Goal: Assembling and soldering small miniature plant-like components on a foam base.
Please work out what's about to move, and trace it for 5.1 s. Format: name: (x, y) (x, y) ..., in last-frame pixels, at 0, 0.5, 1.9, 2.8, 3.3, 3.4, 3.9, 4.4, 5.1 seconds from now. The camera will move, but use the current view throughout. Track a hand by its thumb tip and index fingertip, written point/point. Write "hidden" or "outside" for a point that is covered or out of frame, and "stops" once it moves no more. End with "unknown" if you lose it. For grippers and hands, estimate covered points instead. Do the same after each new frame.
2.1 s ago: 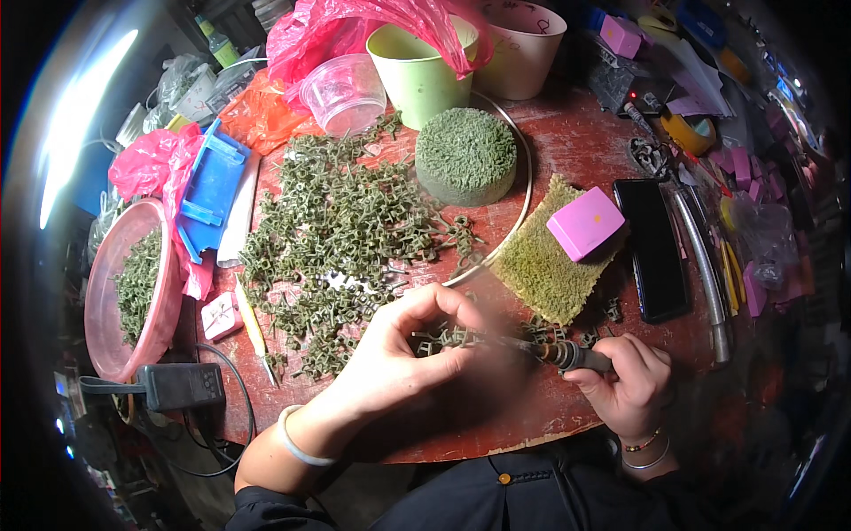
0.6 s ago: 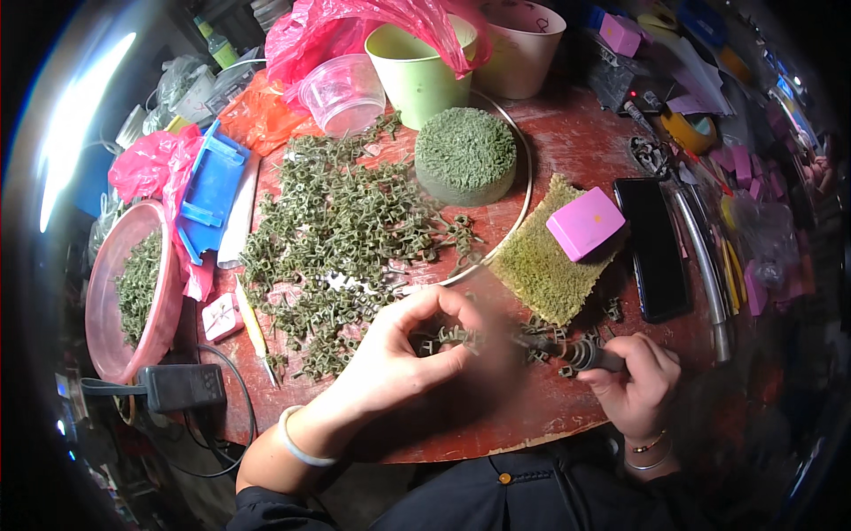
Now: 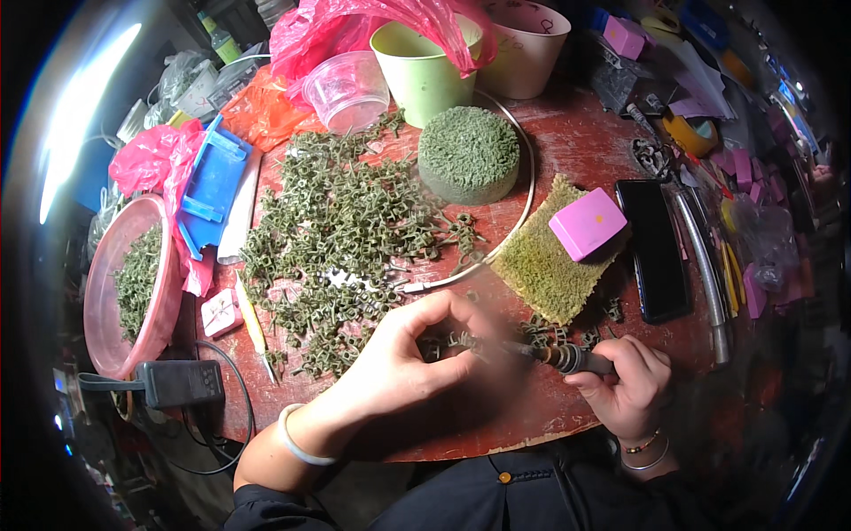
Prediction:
soldering iron with gray handle: (565, 357) (561, 360) (580, 346) (587, 324) (585, 324) (585, 324) (589, 326) (586, 328) (582, 329)
right hand: (559, 379)/(597, 359) (556, 379)/(593, 361) (568, 368)/(608, 350) (586, 340)/(620, 338) (582, 342)/(618, 338) (582, 342)/(617, 336) (583, 347)/(620, 337) stops

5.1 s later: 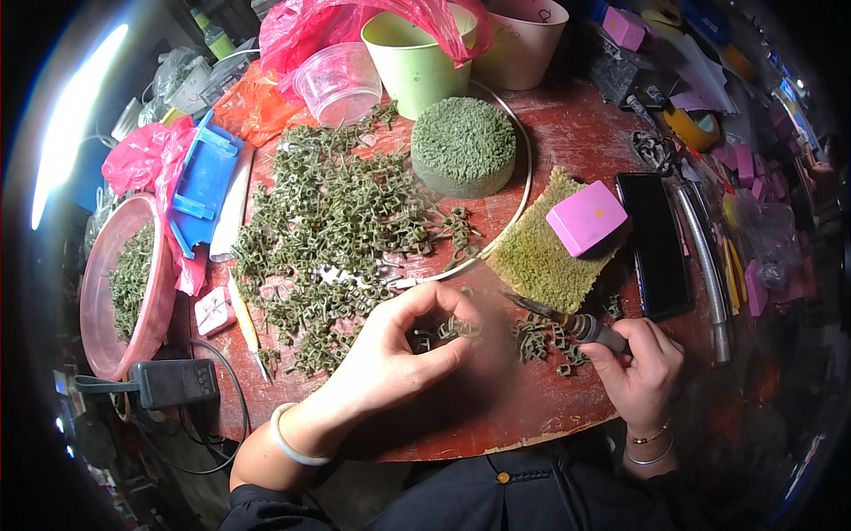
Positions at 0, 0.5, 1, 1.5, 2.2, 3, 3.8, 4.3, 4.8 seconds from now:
soldering iron with gray handle: (581, 327) (580, 327) (581, 327) (580, 328) (578, 327) (596, 310) (592, 339) (582, 360) (578, 365)
right hand: (577, 349)/(615, 335) (575, 350)/(614, 337) (575, 350)/(615, 337) (575, 349)/(616, 338) (574, 347)/(615, 339) (593, 329)/(624, 330) (581, 358)/(620, 340) (570, 377)/(613, 353) (567, 385)/(610, 358)

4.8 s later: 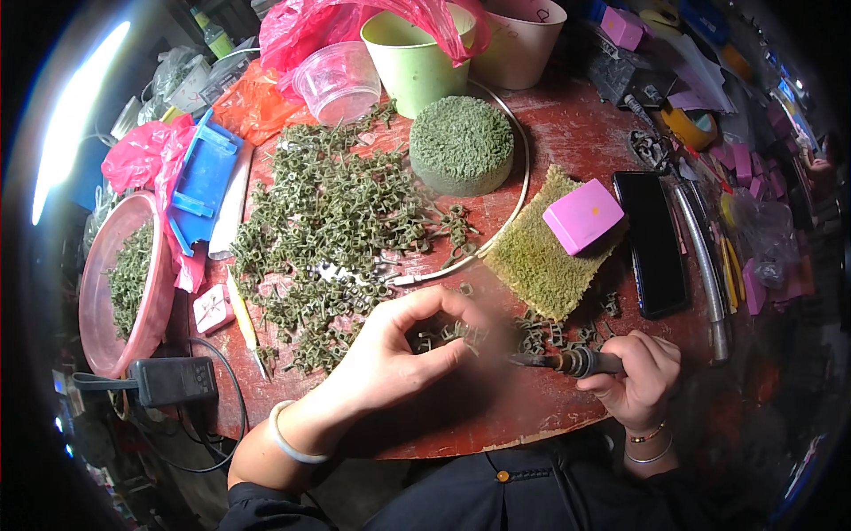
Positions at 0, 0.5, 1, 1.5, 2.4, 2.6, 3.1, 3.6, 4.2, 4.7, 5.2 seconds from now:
soldering iron with gray handle: (576, 362) (574, 356) hidden hidden (576, 349) (574, 349) (583, 343) (598, 314) (551, 333) (523, 331) (601, 305)
small green plant sprig: (469, 337) (470, 340) (473, 345) (473, 344) (468, 335) (468, 335) (467, 336) (476, 341) (498, 348) (486, 348) (482, 326)
left hand: (467, 348)/(475, 329) (465, 351)/(476, 331) (473, 353)/(483, 338) (471, 355)/(484, 339) (466, 346)/(475, 327) (465, 347)/(474, 327) (463, 349)/(474, 328) (469, 354)/(477, 327) (484, 361)/(491, 332) (482, 367)/(486, 340) (475, 349)/(474, 316)

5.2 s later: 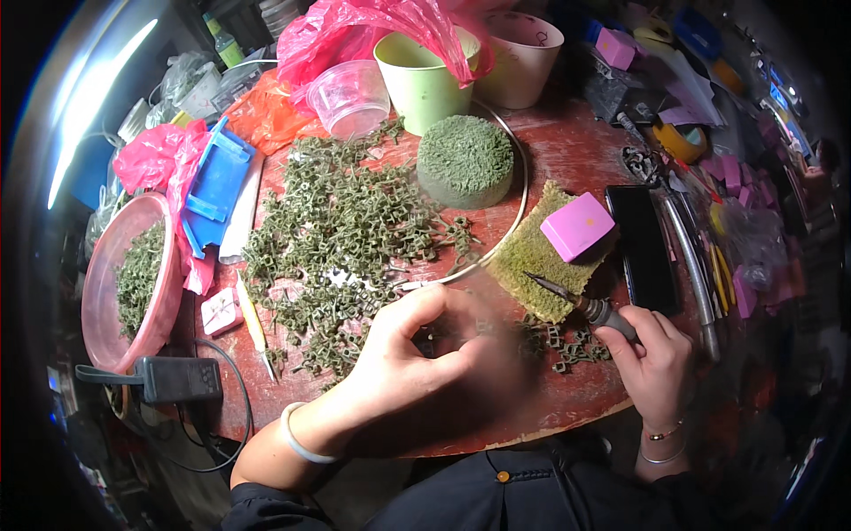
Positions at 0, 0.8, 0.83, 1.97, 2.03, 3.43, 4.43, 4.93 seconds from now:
soldering iron with gray handle: (596, 311) (569, 345) (569, 345) (584, 341) (590, 339) (594, 309) (571, 345) (559, 350)
small green plant sprig: (485, 329) (484, 331) (485, 330) (482, 329) (470, 321) (424, 289) (466, 331) (471, 337)
left hand: (480, 350)/(478, 320) (475, 346)/(472, 317) (475, 345)/(473, 318) (471, 341)/(469, 316) (460, 331)/(457, 303) (411, 296)/(403, 263) (457, 342)/(460, 295) (460, 346)/(468, 299)
right hand: (603, 331)/(625, 315) (558, 365)/(596, 350) (558, 364)/(596, 350) (568, 361)/(605, 346) (575, 358)/(610, 343) (592, 331)/(625, 335) (561, 363)/(592, 334) (552, 369)/(584, 343)

